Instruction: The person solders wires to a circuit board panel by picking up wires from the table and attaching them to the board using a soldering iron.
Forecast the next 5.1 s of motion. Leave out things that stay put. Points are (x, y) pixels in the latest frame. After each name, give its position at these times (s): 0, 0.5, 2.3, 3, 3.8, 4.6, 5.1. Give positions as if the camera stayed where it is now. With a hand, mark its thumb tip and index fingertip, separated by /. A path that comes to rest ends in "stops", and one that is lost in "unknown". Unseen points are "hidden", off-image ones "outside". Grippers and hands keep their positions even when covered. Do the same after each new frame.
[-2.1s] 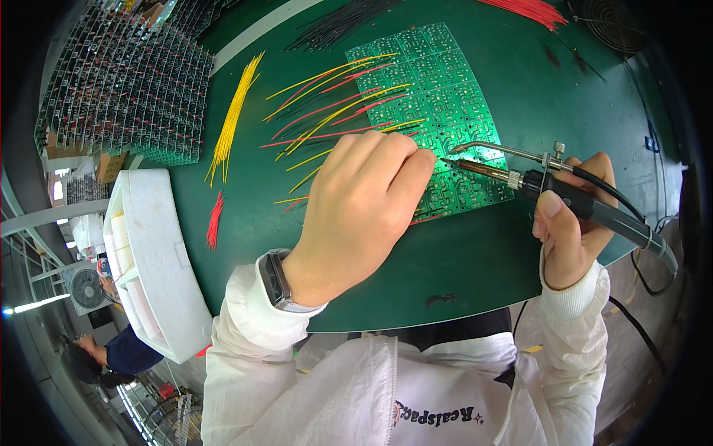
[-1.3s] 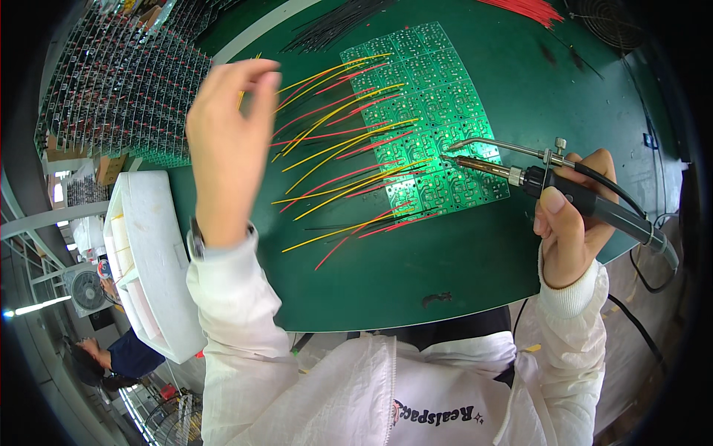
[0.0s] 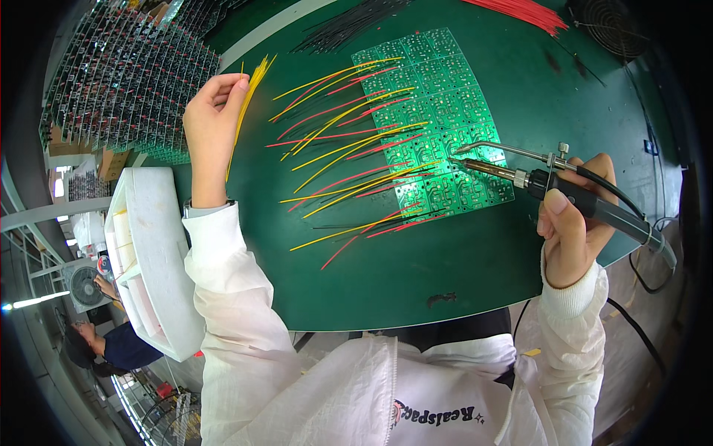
soldering iron with solder feed tube: (556, 188) (564, 189) (561, 220) (561, 217) (613, 199) (606, 209) (602, 159)
yellow wire: (242, 70) (206, 136) hidden (447, 189) (381, 231) stops
long red wire: hidden hidden hidden hidden hidden (529, 10) outside
left hand: (242, 85)/(242, 77) (205, 86)/(202, 64) unknown
right hand: (550, 189)/(569, 187) (561, 187)/(574, 180) (551, 228)/(570, 217) (555, 224)/(573, 212) (622, 196)/(619, 204) (608, 204)/(609, 206) (604, 152)/(605, 158)

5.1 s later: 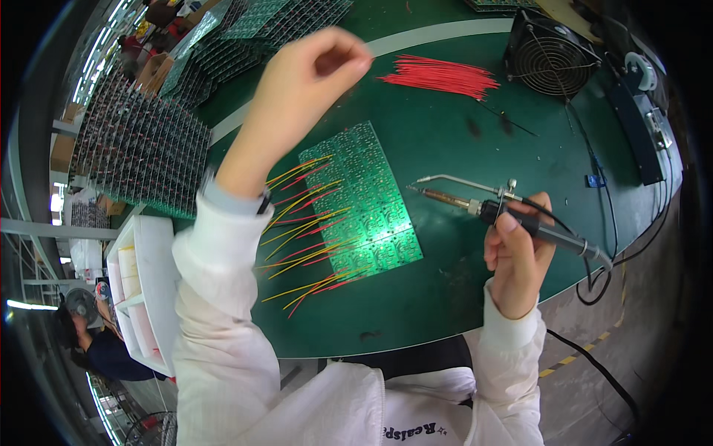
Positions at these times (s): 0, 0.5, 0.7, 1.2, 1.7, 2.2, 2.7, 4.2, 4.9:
soldering iron with solder feed tube: (507, 216) (411, 142) (406, 149) (402, 148) (398, 151) (395, 152) (409, 145) (446, 135) (426, 178)
long red wire: (372, 57) (321, 156) (316, 160) (319, 156) (320, 157) (320, 159) (319, 157) (310, 162) (310, 162)
long red wire: hidden hidden hidden hidden hidden hidden hidden (332, 86) (342, 178)
left hand: (364, 71)/(364, 64) (324, 156)/(320, 151) stops
right hand: (505, 211)/(516, 213) (392, 141)/(412, 141) (392, 147)/(411, 147) (386, 146)/(405, 146) (385, 150)/(402, 148) (383, 152)/(403, 152) (396, 142)/(416, 142) (419, 125)/(440, 133) (411, 177)/(435, 174)

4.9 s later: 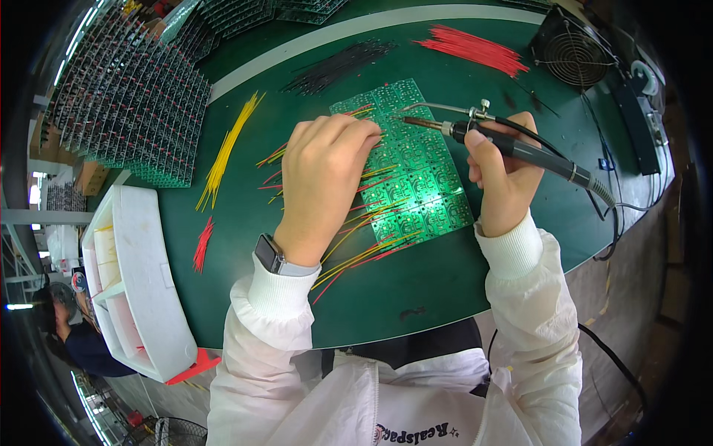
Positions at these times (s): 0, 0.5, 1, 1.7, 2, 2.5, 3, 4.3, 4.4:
soldering iron with solder feed tube: (485, 137) (473, 138) (474, 137) (471, 138) (471, 137) (490, 122) (560, 151) (522, 183) (514, 183)
left hand: (375, 141)/(371, 133) (369, 138)/(368, 129) (371, 139)/(373, 130) (369, 138)/(371, 128) (369, 138)/(371, 127) (367, 136)/(368, 125) (478, 38)/(478, 33) (368, 161)/(369, 150) (369, 166)/(371, 154)
right hand: (471, 134)/(491, 135) (461, 138)/(480, 136) (462, 136)/(481, 136) (459, 137)/(478, 137) (458, 137)/(476, 139) (478, 119)/(492, 121) (547, 144)/(554, 143) (512, 183)/(524, 174) (504, 184)/(516, 174)

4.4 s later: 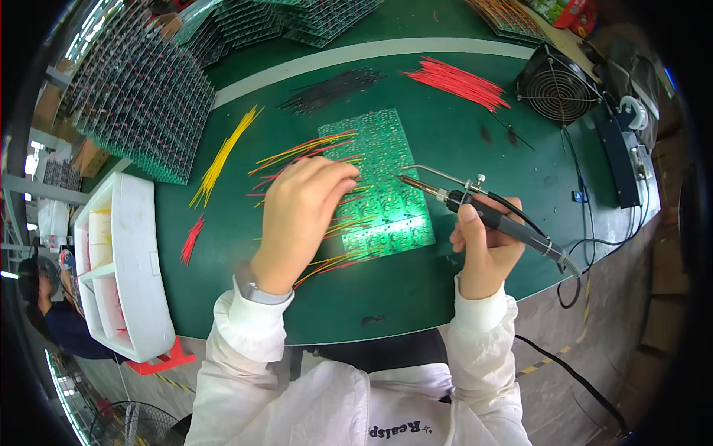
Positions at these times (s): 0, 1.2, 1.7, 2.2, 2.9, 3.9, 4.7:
soldering iron with solder feed tube: (475, 207) hidden (454, 205) (452, 205) (467, 203) (466, 213) (474, 217)
long red wire: hidden hidden hidden hidden hidden (500, 99) (387, 166)

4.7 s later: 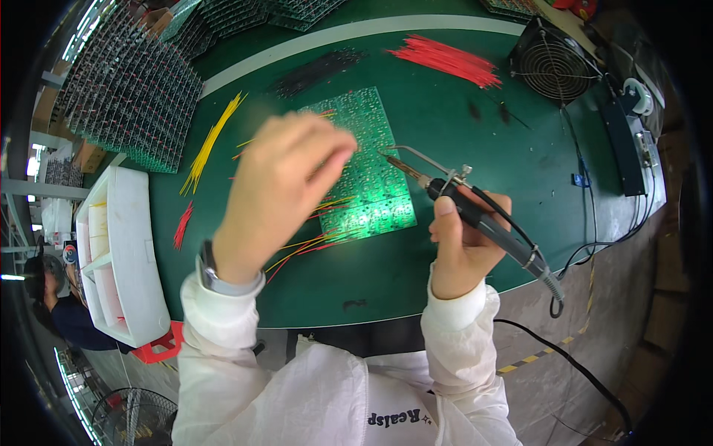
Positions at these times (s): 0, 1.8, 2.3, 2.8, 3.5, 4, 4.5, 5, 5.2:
soldering iron with solder feed tube: (457, 201) (446, 225) (445, 224) (443, 225) (465, 221) (458, 222) (455, 231) (458, 228) (461, 227)
long red wire: (359, 148) (360, 190) hidden hidden (358, 188) (300, 200) stops
long red wire: hidden hidden hidden hidden hidden hidden (487, 66) (444, 39) (422, 96)
left hand: (336, 155)/(339, 145) (342, 201)/(343, 192) unknown
right hand: (434, 203)/(458, 193) (432, 220)/(456, 215) (431, 220)/(456, 216) (429, 220)/(453, 216) (455, 214)/(473, 212) (449, 219)/(470, 218) (435, 230)/(458, 224) (440, 229)/(464, 227) (450, 227)/(469, 222)

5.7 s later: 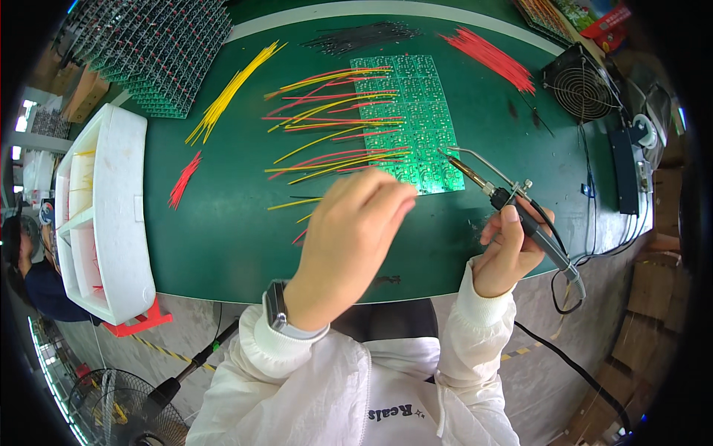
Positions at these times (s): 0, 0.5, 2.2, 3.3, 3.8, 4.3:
soldering iron with solder feed tube: (516, 212) (512, 226) (497, 226) (543, 184) (545, 166) (544, 163)
long red wire: (419, 195) (414, 177) (413, 180) (357, 216) stops
left hand: (403, 209)/(405, 201) (398, 184)/(401, 177) (397, 187)/(400, 180) (268, 173)/(266, 158) (191, 162)/(190, 158) (192, 160)/(190, 159)
right hand: (511, 204)/(519, 201) (507, 220)/(516, 221) (491, 218)/(503, 220) (547, 178)/(542, 166) (552, 164)/(544, 150) (550, 159)/(542, 149)

